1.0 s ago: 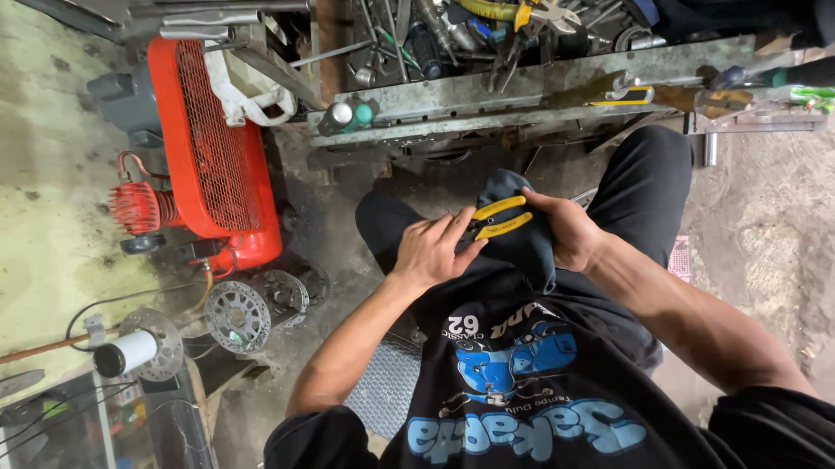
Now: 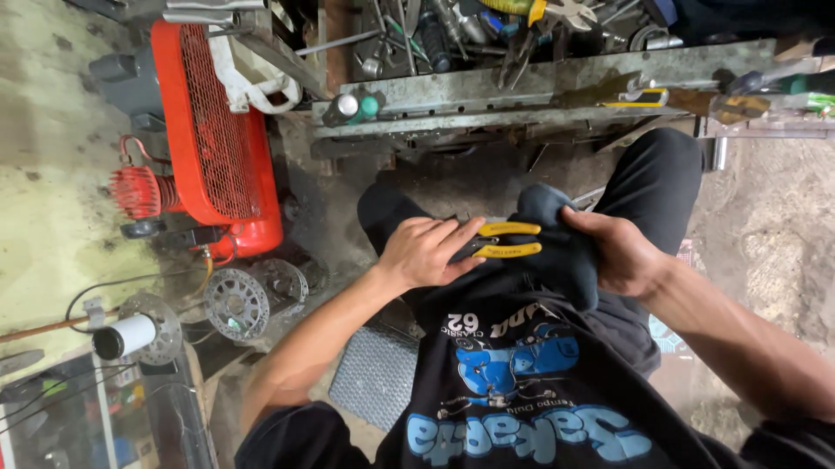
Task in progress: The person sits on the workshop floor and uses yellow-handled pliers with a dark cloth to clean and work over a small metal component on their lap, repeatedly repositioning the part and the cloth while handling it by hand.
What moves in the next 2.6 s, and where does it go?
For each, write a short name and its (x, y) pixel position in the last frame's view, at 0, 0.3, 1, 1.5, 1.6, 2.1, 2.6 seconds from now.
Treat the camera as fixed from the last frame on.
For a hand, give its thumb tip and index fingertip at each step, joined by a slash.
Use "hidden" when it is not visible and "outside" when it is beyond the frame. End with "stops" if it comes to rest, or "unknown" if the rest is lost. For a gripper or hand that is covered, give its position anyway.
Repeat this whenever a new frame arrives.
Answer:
yellow-handled pliers: (498, 241) (494, 242) (462, 227) (462, 227) (463, 225) (456, 220) (475, 222)
dark blue-grey cloth: (560, 244) (563, 246) (572, 192) (508, 231) (496, 226) (504, 221) (503, 239)
left hand: (482, 257)/(481, 215) (479, 260)/(479, 217) (452, 246)/(444, 210) (457, 244)/(452, 208) (462, 244)/(462, 205) (453, 238)/(446, 200) (465, 246)/(472, 205)
right hand: (570, 210)/(534, 226) (576, 213)/(536, 228) (593, 178)/(567, 166) (535, 256)/(498, 237) (524, 253)/(486, 234) (543, 253)/(506, 232) (526, 256)/(491, 233)

